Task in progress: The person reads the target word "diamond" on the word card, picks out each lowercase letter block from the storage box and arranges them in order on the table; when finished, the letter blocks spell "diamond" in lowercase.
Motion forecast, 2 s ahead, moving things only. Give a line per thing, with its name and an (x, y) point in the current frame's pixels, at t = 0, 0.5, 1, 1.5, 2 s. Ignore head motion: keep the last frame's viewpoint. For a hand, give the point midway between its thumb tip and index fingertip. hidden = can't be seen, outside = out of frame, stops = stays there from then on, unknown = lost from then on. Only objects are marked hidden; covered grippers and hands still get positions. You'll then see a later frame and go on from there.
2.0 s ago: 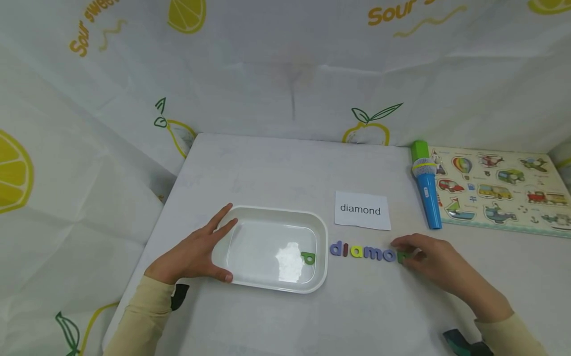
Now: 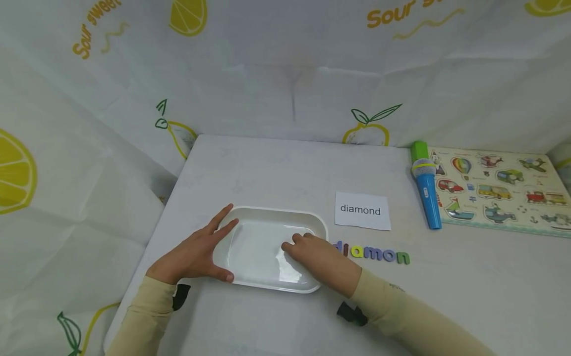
green letter d block: hidden hidden (338, 247) (407, 246) (417, 260)
right hand: (303, 256) (299, 267) (335, 255) (410, 243) (420, 250)

